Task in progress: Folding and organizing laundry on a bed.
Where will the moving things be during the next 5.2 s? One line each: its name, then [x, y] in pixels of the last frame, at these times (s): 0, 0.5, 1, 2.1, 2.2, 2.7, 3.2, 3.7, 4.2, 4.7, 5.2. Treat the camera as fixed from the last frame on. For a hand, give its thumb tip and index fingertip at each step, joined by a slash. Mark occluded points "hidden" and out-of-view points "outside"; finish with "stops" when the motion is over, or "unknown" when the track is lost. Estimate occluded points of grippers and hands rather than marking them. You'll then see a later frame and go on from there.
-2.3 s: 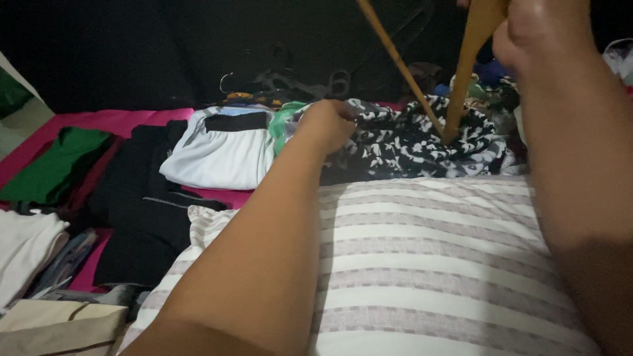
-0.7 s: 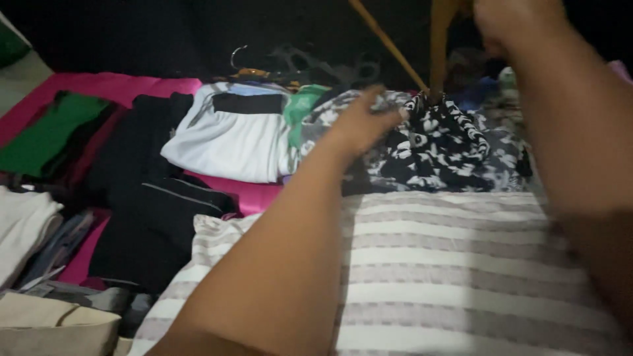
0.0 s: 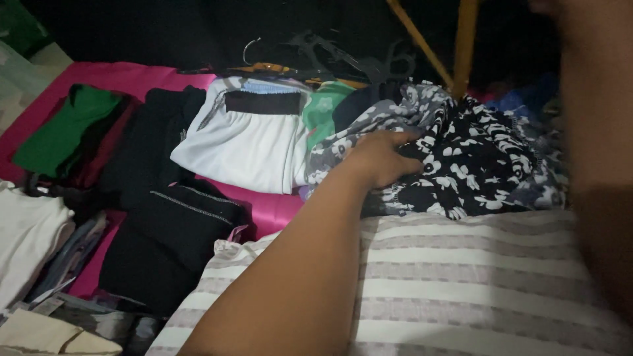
wooden clothes hanger: hidden outside [519, 24] outside stops
black and gray floral pants: [455, 163] [445, 161] [439, 153] [425, 156] [428, 156] [439, 151] [427, 110] [498, 67] [578, 49] outside outside
left hand: [422, 171]/[420, 135] [414, 171]/[414, 136] [391, 163]/[387, 142] [392, 169]/[388, 152] [384, 151]/[378, 137] [395, 77]/[402, 90] [386, 0]/[377, 2] outside [419, 1]/outside outside unknown

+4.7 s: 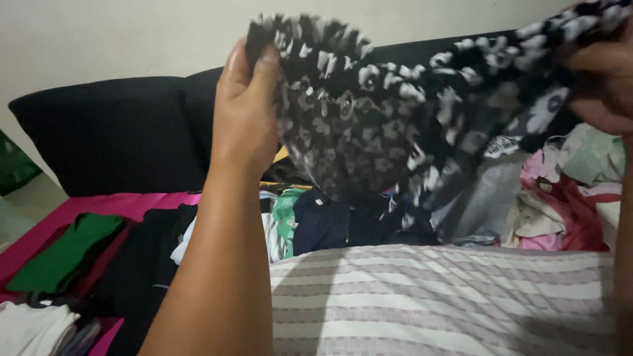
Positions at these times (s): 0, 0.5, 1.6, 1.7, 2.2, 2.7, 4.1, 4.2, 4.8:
black and gray floral pants: [410, 124] [431, 162] [407, 141] [407, 132] [420, 143] [404, 189] [360, 146] [360, 146] [361, 112]
left hand: [273, 55]/[281, 38] [426, 35]/[444, 14] [379, 75]/[355, 54] [373, 88]/[347, 72] [366, 104]/[358, 113] [405, 153]/[399, 126] [340, 38]/[363, 56] [354, 40]/[380, 63] [283, 53]/[291, 48]
right hand: [555, 59]/[563, 28] [455, 66]/[449, 50] [434, 131]/[428, 116] [445, 108]/[438, 98] [466, 90]/[457, 86] [406, 140]/[395, 137] [388, 209]/[373, 176] [373, 219]/[356, 199] [456, 132]/[458, 107]

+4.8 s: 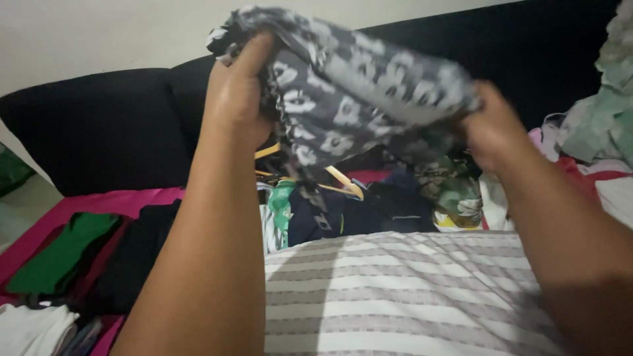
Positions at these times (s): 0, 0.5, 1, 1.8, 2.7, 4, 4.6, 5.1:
black and gray floral pants: [356, 99] [359, 184] [379, 156] [398, 117] [401, 163] [401, 151] [395, 112] [391, 109]
left hand: [270, 39]/[280, 33] [339, 140]/[338, 107] [362, 144]/[326, 103] [328, 72]/[346, 81] [344, 127]/[363, 138] [330, 118]/[343, 127] [304, 55]/[321, 56] [296, 27]/[312, 39]
right hand: [455, 118]/[457, 91] [388, 169]/[386, 141] [395, 108]/[386, 101] [470, 59]/[459, 50] [462, 103]/[450, 91] [463, 111]/[446, 102] [485, 48]/[469, 31] [489, 1]/outside

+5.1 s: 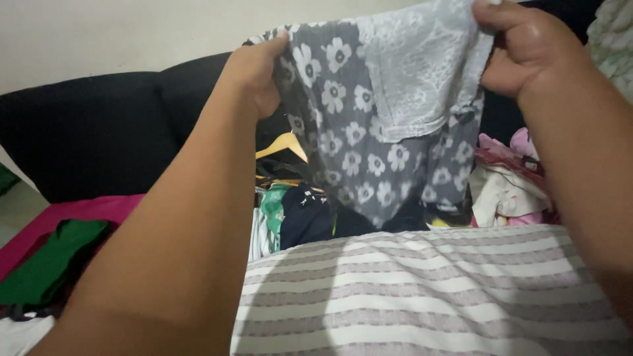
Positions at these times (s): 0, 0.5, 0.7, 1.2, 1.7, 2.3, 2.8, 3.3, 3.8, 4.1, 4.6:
black and gray floral pants: [381, 114] [384, 190] [387, 171] [394, 135] [398, 119] [399, 146] [406, 192] [423, 289] [413, 294] [428, 297] [422, 292]
left hand: [286, 33]/[302, 45] [326, 146]/[324, 156] [310, 123]/[319, 120] [307, 82]/[300, 52] [305, 63]/[294, 30] [291, 84]/[282, 67] [300, 149]/[301, 137] outside/[335, 338] [353, 275]/[339, 275] [380, 260]/[345, 233] [358, 253]/[359, 259]
right hand: [473, 9]/[455, 1] [444, 111]/[431, 115] [451, 109]/[437, 108] [476, 58]/[470, 49] [503, 23]/[497, 7] [497, 43]/[489, 28] [535, 110]/[512, 109] unknown

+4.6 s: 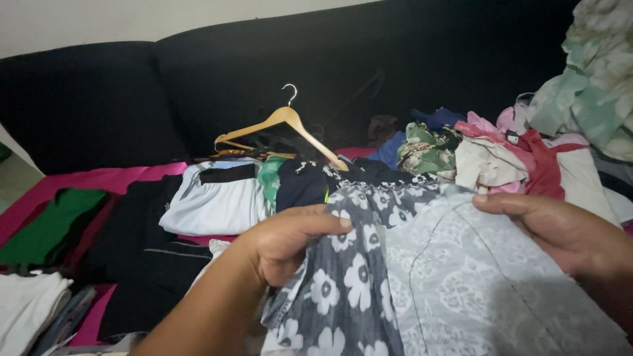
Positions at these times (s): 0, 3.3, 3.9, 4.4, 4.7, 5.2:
black and gray floral pants: [410, 267] [448, 263] [443, 270] [464, 303] [418, 233] [413, 210]
left hand: [348, 226]/[349, 233] [296, 290]/[325, 241] [269, 305]/[267, 296] [283, 272]/[325, 243] [293, 153]/[341, 182] [317, 171]/[339, 186]
right hand: [471, 206]/[458, 220] [616, 276]/[577, 235] outside/[617, 251] outside [523, 159]/[477, 166] [491, 186]/[491, 144]

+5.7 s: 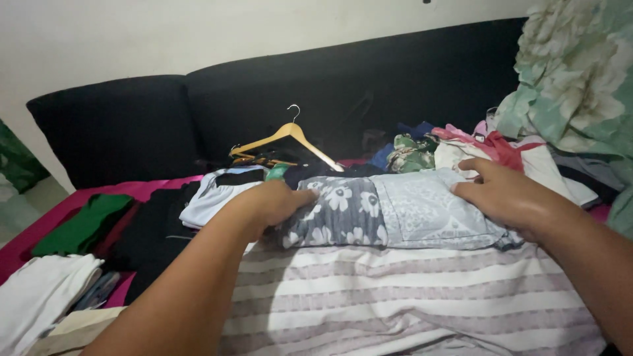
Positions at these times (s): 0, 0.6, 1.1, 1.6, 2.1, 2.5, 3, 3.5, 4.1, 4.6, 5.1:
black and gray floral pants: [396, 211] [399, 212] [399, 209] [367, 206] [180, 233] outside outside outside outside outside outside
left hand: [317, 195]/[296, 211] [324, 196]/[329, 211] [264, 171]/[308, 184] [277, 187]/[302, 175] [55, 218]/[88, 197] outside outside outside outside outside outside
right hand: [454, 190]/[461, 172] [446, 192]/[438, 209] [453, 186]/[438, 199] [418, 179]/[405, 192] [232, 195]/[232, 193] [20, 310]/[10, 311] outside outside outside outside outside

